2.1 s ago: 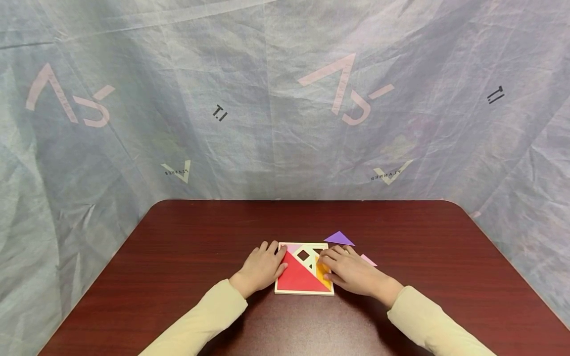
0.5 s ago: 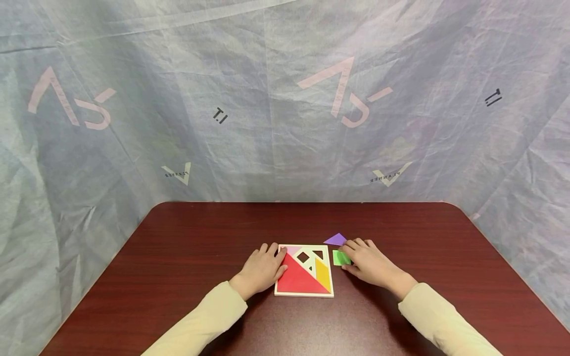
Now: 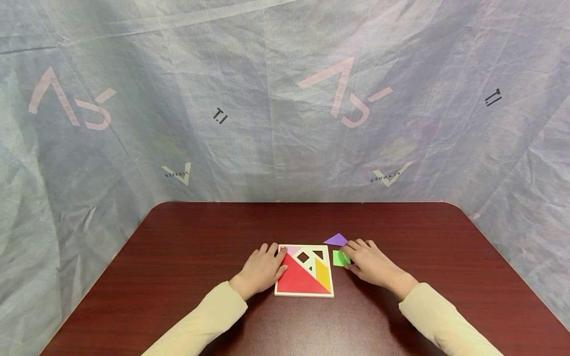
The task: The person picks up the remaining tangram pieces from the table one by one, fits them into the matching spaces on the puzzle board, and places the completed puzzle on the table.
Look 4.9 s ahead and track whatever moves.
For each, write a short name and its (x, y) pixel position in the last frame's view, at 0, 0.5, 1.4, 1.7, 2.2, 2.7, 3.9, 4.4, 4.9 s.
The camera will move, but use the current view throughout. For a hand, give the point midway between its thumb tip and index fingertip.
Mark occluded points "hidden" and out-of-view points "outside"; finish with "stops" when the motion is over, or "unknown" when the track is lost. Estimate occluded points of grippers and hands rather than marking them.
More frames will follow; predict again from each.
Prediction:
right hand: (345, 260) (344, 260) (344, 258) (343, 258) (343, 256) (343, 253) (343, 251) (339, 250) (333, 249)

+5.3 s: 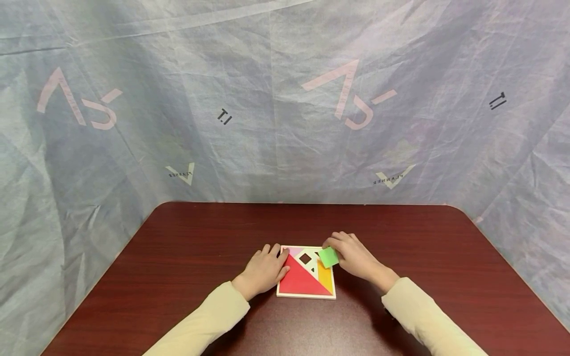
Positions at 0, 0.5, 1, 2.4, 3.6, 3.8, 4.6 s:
green square tangram piece: (329, 257) (321, 257) (316, 256) (306, 257) stops
right hand: (331, 251) (324, 249) (318, 249) (306, 248) (302, 252) stops

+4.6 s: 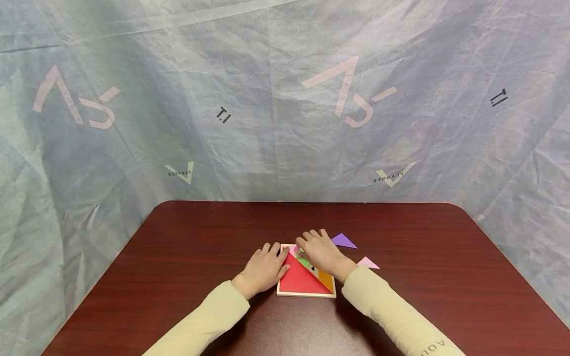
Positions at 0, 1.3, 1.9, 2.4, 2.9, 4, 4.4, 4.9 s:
right hand: (299, 253) (305, 256) (307, 257) (315, 254) (329, 253) (356, 259) (360, 261) (366, 264)

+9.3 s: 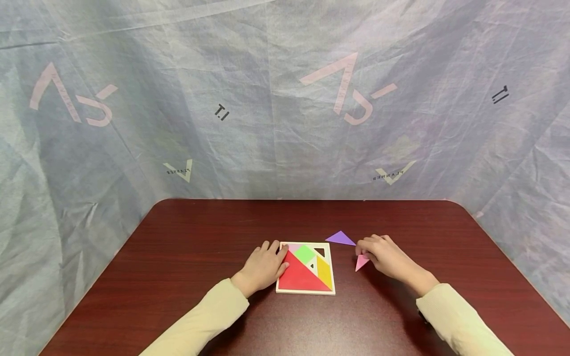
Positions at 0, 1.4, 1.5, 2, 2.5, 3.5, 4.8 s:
small pink triangle tangram piece: (361, 261) (344, 258) (342, 258) (333, 259) (325, 261) (316, 263) (314, 266)
right hand: (364, 256) (346, 252) (344, 252) (333, 253) (326, 256) (318, 258) (312, 263)

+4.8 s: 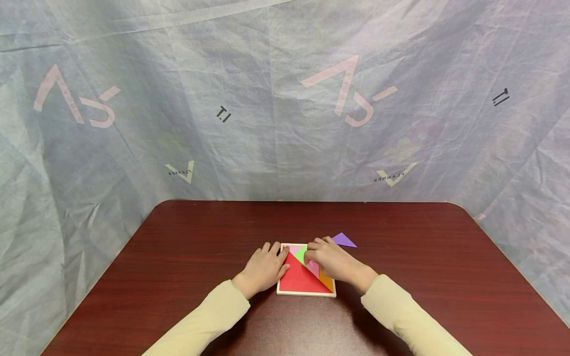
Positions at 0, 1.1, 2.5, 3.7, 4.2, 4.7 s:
right hand: (313, 264) (311, 267) (326, 255) (342, 243) stops

